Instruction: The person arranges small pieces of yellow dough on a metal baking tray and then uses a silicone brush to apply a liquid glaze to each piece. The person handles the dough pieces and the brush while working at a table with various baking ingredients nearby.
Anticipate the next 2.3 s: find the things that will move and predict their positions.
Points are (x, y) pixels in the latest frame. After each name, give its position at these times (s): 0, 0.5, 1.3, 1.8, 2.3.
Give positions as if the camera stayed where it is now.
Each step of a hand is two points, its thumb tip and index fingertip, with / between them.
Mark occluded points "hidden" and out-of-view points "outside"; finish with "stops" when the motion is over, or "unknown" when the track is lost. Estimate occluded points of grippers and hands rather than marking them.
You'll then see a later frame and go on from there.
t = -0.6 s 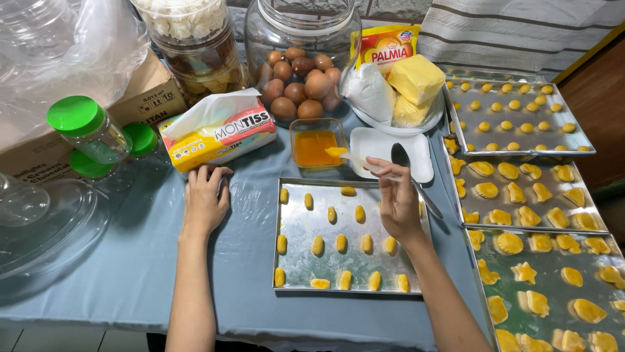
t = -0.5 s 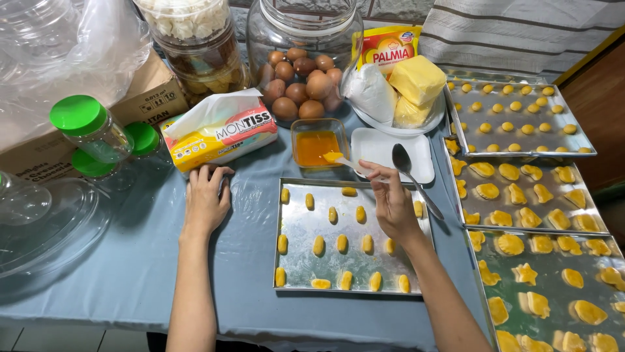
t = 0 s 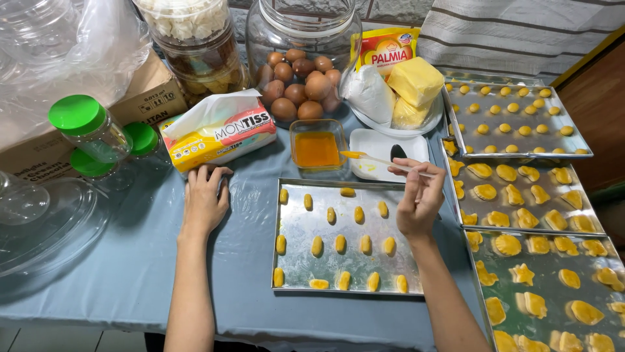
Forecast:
silicone pastry brush with clear handle: (385, 163) (382, 178) (385, 189) (373, 205) (374, 199)
right hand: (415, 171)/(412, 169) (419, 164)/(417, 165) (420, 165)/(416, 167) (395, 172)/(390, 175) (399, 168)/(394, 169)

